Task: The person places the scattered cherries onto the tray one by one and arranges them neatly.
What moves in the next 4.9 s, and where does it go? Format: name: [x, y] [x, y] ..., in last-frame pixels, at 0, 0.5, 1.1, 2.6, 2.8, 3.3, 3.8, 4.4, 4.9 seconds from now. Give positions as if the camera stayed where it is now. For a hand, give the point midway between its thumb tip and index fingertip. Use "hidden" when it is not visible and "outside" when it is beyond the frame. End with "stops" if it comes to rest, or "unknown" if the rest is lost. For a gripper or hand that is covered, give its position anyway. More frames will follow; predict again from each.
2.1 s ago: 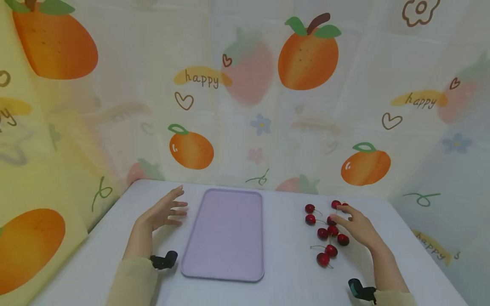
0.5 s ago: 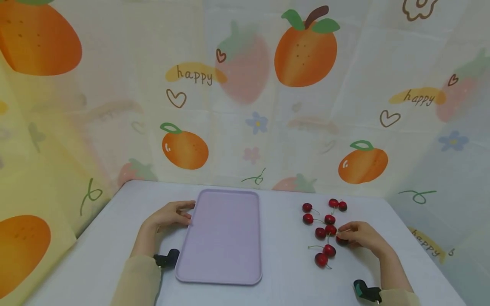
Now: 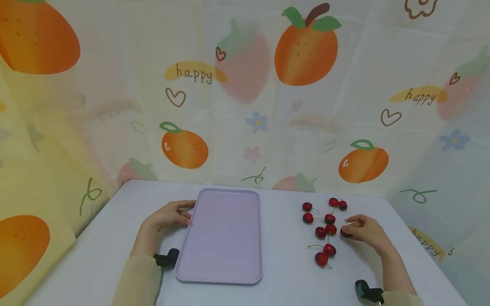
red cherry: [346, 232] [334, 217] [297, 201] [221, 194] [215, 196] [208, 200] [209, 201] [211, 202] [213, 202]
right hand: [339, 224] [328, 211] [292, 197] [217, 192] [211, 194] [203, 199] [206, 199] [210, 199] [211, 199]

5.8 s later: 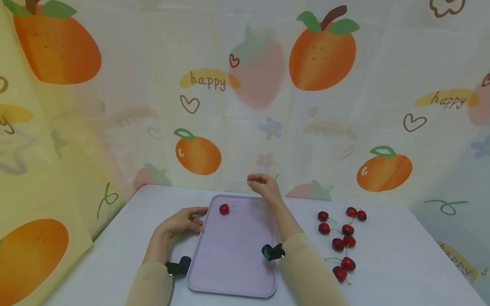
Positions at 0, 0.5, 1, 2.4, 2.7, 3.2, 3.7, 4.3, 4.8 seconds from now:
red cherry: [349, 241] [349, 241] [349, 241] [349, 241] [349, 241] [348, 241] [347, 240] [349, 229] [333, 217]
right hand: [244, 179] [289, 169] [327, 191] [345, 234] [344, 237] [342, 237] [341, 235] [342, 225] [328, 211]

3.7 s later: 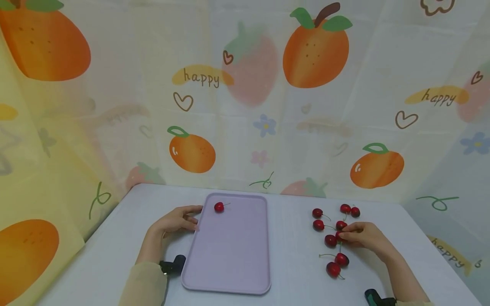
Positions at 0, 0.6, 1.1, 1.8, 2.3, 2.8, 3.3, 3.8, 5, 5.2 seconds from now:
red cherry: [341, 236] [343, 226] [327, 214] [289, 209] [263, 205] [241, 206] [226, 212] [219, 217] [216, 222] [217, 220]
right hand: [335, 232] [336, 221] [322, 208] [284, 204] [258, 202] [238, 202] [221, 208] [216, 212] stops

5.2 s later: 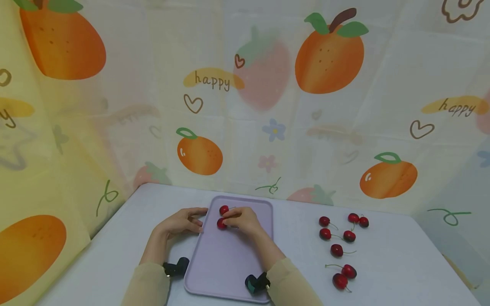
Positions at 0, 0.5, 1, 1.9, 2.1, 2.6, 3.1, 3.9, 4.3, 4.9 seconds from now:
right hand: [220, 218] [226, 212] [256, 197] [338, 215] [343, 228] [350, 242] [349, 245] [345, 248] stops

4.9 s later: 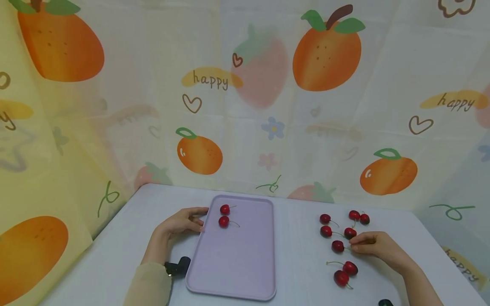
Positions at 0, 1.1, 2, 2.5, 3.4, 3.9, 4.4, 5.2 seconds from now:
dark red cherry: [338, 247] [332, 234] [300, 216] [277, 214] [240, 214] [228, 217] [220, 226] [220, 234]
right hand: [345, 244] [339, 231] [309, 214] [285, 211] [249, 211] [236, 215] [229, 223] [228, 231]

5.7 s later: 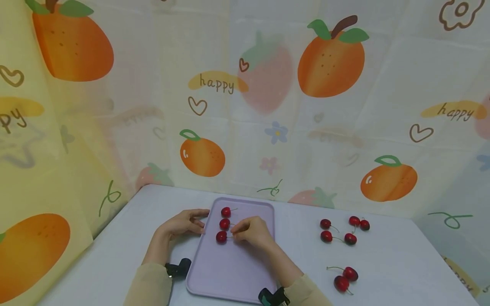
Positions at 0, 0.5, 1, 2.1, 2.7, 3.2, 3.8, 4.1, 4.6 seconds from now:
right hand: [229, 234] [231, 232] [232, 228] [288, 218] [334, 224] [342, 250] [342, 265] stops

